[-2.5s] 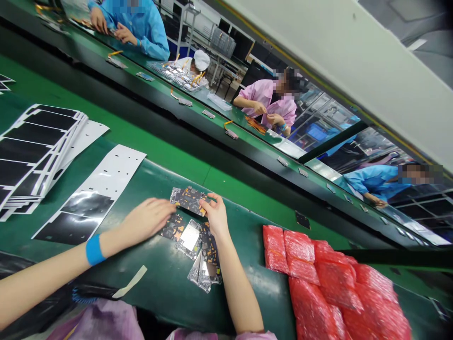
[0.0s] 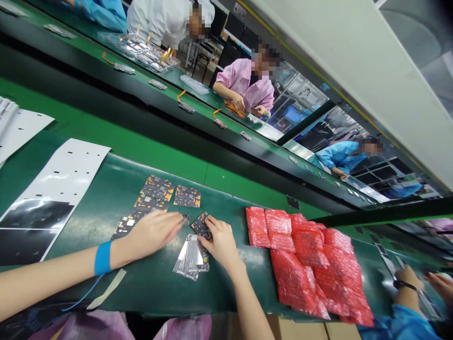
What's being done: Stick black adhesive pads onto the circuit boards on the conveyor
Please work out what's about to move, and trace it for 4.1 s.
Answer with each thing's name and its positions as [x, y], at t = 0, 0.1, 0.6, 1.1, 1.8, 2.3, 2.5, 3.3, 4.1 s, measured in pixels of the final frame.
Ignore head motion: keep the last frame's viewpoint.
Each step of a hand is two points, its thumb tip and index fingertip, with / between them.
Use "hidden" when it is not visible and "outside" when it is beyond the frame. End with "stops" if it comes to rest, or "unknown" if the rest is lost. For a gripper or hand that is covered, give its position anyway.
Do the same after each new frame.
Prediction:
black and orange circuit board: [203, 226] [209, 225] [212, 206] stops
black and orange circuit board: [185, 260] [185, 260] [185, 260] [191, 264] [174, 250] stops
black and orange circuit board: [198, 256] [198, 256] [198, 256] [206, 251] [209, 235] stops
white backing sheet with black pads: [50, 198] [50, 198] [50, 198] [50, 198] [50, 198] [50, 198] [50, 198] [109, 240] [138, 260]
black adhesive pad: [21, 246] [21, 246] [21, 246] [21, 246] [21, 246] [21, 246] [37, 255] [95, 287] [156, 223]
black adhesive pad: [39, 213] [39, 213] [39, 213] [39, 213] [39, 213] [39, 213] [60, 222] [127, 249] [140, 256]
left hand: [176, 223]/[181, 219] [175, 208]/[178, 207] [184, 240]/[190, 226] [189, 284]/[195, 250] [166, 242]/[172, 238] [179, 289]/[183, 259] [97, 227]/[95, 193] [114, 257]/[118, 234] [168, 227]/[165, 216]
right hand: [200, 236]/[202, 221] [208, 233]/[206, 222] [214, 218]/[209, 208] [220, 264]/[210, 250] [210, 242]/[206, 228] [212, 244]/[198, 234] [220, 240]/[214, 228] [122, 257]/[119, 228] [176, 232]/[180, 241]

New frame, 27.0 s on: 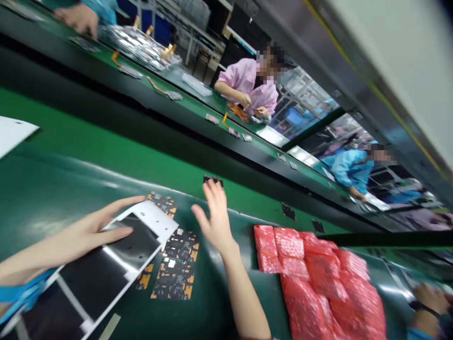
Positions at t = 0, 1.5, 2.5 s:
black and orange circuit board: [213, 182] [238, 204] [238, 204]
white backing sheet with black pads: [99, 279] [180, 294] [156, 292]
black adhesive pad: [213, 182] [238, 204] [238, 204]
black adhesive pad: [132, 243] [188, 282] [223, 323]
left hand: [137, 220]/[144, 197] [182, 273]/[192, 268] [156, 214]/[169, 225]
right hand: [189, 209]/[197, 184] [213, 280]/[209, 289] [239, 306]/[234, 312]

